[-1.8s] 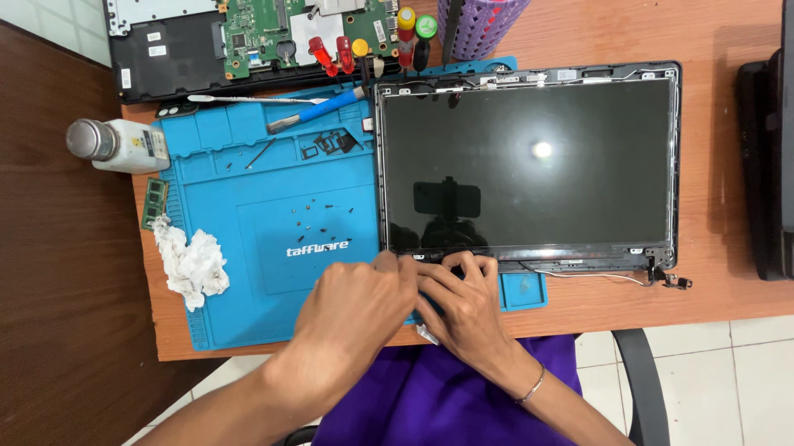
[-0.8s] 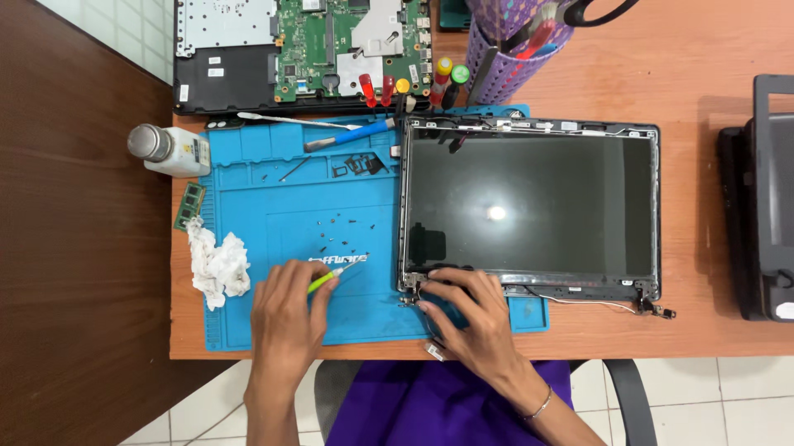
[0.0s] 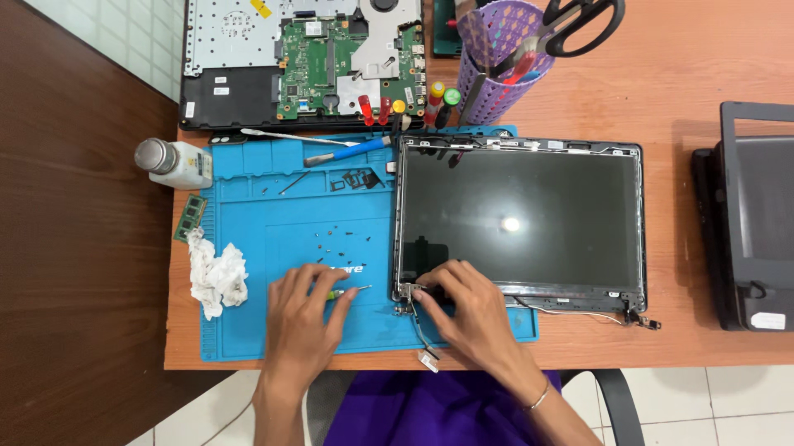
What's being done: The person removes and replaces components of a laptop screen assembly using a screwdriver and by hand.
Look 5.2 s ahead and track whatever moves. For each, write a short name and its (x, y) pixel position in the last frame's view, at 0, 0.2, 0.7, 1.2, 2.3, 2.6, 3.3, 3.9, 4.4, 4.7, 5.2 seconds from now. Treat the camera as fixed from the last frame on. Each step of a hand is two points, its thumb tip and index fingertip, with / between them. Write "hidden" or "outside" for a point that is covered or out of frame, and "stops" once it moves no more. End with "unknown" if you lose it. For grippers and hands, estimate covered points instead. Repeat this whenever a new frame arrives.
green-handled screwdriver: (333, 295) (312, 312) stops
metal tweezers: (473, 95) (473, 95) (470, 98) (451, 161) (489, 259) (466, 288) (467, 291) (468, 287) (466, 286) stops
left hand: (352, 294)/(344, 276) (372, 287)/(365, 270) (372, 291)/(366, 279) (380, 269)/(373, 257) (380, 282)/(380, 276) (397, 322)/(385, 298) (379, 310)/(374, 308) (384, 310)/(378, 308) (376, 305)/(373, 305) stops
right hand: (419, 293)/(422, 282) (450, 218)/(457, 196) (458, 127)/(465, 108) (455, 145)/(456, 133) (446, 270)/(445, 256) (439, 295)/(430, 278) (447, 296)/(432, 285) (450, 292)/(436, 283) stops

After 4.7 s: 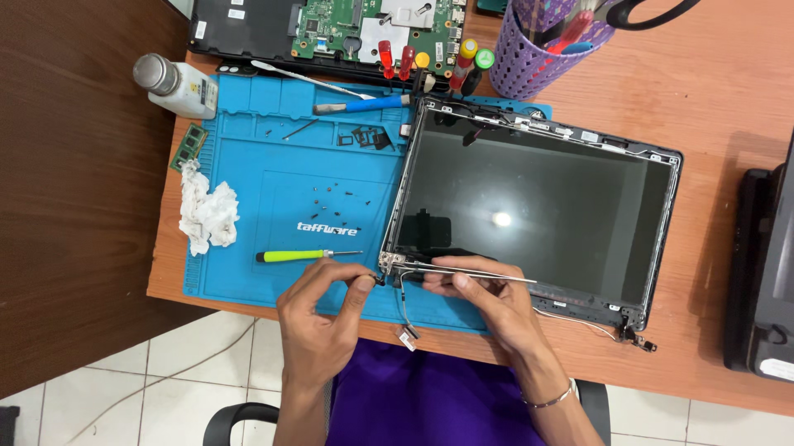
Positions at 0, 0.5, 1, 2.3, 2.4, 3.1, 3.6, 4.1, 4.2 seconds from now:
green-handled screwdriver: (306, 255) (306, 255) (306, 255) (335, 245) (337, 246) (344, 239) (351, 239) hidden hidden
metal tweezers: (469, 273) (464, 272) (463, 275) (462, 276) (462, 276) (459, 275) (453, 276) stops
left hand: (370, 276)/(364, 275) (371, 276)/(365, 274) (337, 274)/(341, 259) (282, 267)/(330, 230) (286, 269)/(335, 232) (314, 263)/(347, 241) (329, 254)/(348, 246) (337, 270)/(343, 263) (338, 273)/(343, 267)
right hand: (454, 276)/(438, 261) (451, 276)/(435, 262) (449, 278)/(435, 264) (448, 279)/(433, 265) (449, 279)/(434, 265) (445, 280)/(430, 266) (436, 280)/(424, 264) (427, 276)/(417, 262) (427, 275)/(417, 261)

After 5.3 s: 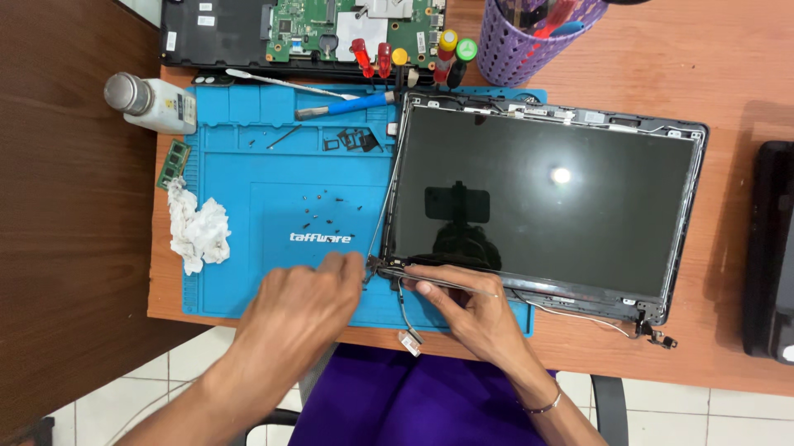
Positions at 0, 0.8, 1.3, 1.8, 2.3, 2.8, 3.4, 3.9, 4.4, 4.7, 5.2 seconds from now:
green-handled screwdriver: hidden hidden hidden (349, 271) (344, 270) (341, 270) (344, 272) (346, 273) (345, 275) (356, 280) (369, 277)
metal tweezers: (438, 282) (437, 282) (441, 285) (452, 292) (461, 288) stops
left hand: (321, 295)/(335, 277) (323, 288)/(335, 276) (340, 286)/(344, 277) (356, 280)/(331, 273) (349, 280)/(324, 270) (347, 280)/(324, 270) (349, 286)/(323, 274) (352, 285)/(327, 272) (347, 287)/(326, 272) (331, 289)/(323, 286) (331, 301)/(333, 291)
right hand: (419, 287)/(411, 268) (417, 287)/(408, 266) (419, 289)/(411, 270) (418, 294)/(411, 273) (436, 288)/(423, 269) (435, 284)/(419, 270) (444, 276)/(420, 268) (449, 280)/(424, 270) (445, 280)/(423, 269) stops

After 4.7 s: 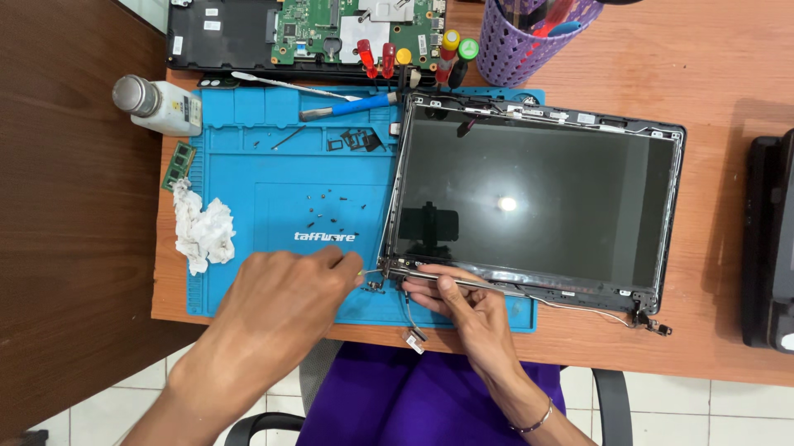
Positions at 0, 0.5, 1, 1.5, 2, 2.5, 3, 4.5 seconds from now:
green-handled screwdriver: (360, 274) (372, 272) (374, 272) (375, 273) (377, 273) (375, 274) (368, 277) (344, 304)
metal tweezers: (457, 282) (457, 282) (456, 281) (456, 280) (474, 288) (483, 260) (386, 180) (381, 171)
left hand: (335, 283)/(327, 280) (335, 295)/(337, 285) (339, 296)/(341, 286) (342, 289)/(346, 275) (332, 293)/(345, 278) (342, 289)/(345, 283) (362, 286)/(350, 282) (364, 310)/(356, 287)
right hand: (443, 275)/(422, 265) (441, 275)/(422, 265) (441, 275)/(422, 266) (442, 276)/(422, 266) (456, 285)/(440, 269) (463, 257)/(448, 248) (373, 177)/(399, 197) (395, 282)/(393, 269)

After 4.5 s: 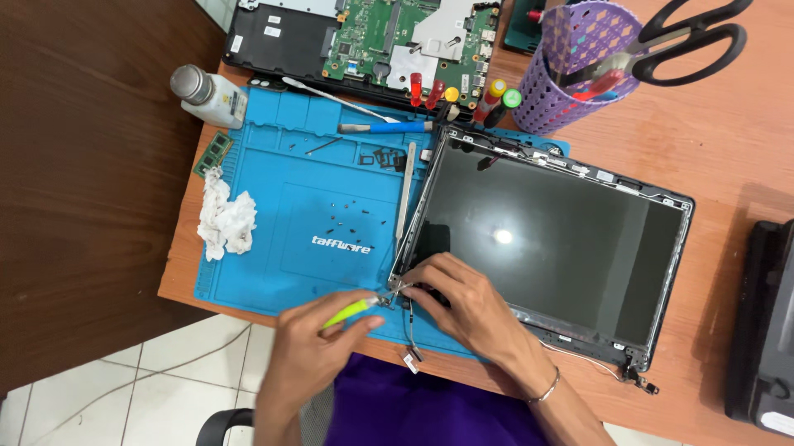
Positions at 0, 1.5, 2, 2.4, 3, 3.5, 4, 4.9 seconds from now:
green-handled screwdriver: (355, 308) (347, 293) (353, 280) (358, 279) (382, 275) (389, 275) hidden hidden
left hand: (373, 318)/(369, 294) (361, 296)/(364, 284) (338, 291)/(334, 278) (344, 294)/(328, 289) (338, 282)/(341, 280) (349, 275)/(346, 275) (387, 296)/(379, 272) (367, 286)/(359, 278)
right hand: (407, 295)/(408, 282) (412, 282)/(403, 292) (398, 283)/(393, 290) stops

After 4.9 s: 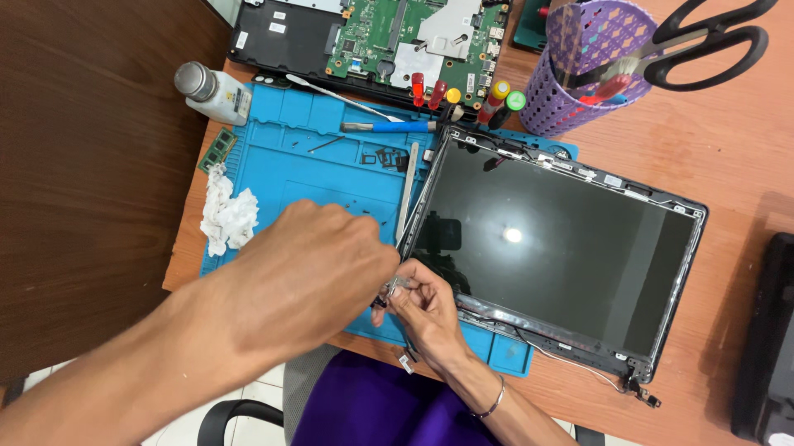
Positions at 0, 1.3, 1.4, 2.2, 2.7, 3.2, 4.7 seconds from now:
left hand: (354, 291)/(345, 282) (370, 303)/(346, 293) (367, 300)/(349, 288) (349, 289)/(349, 279) (358, 291)/(348, 290) (369, 294)/(351, 283) (354, 284)/(342, 284)

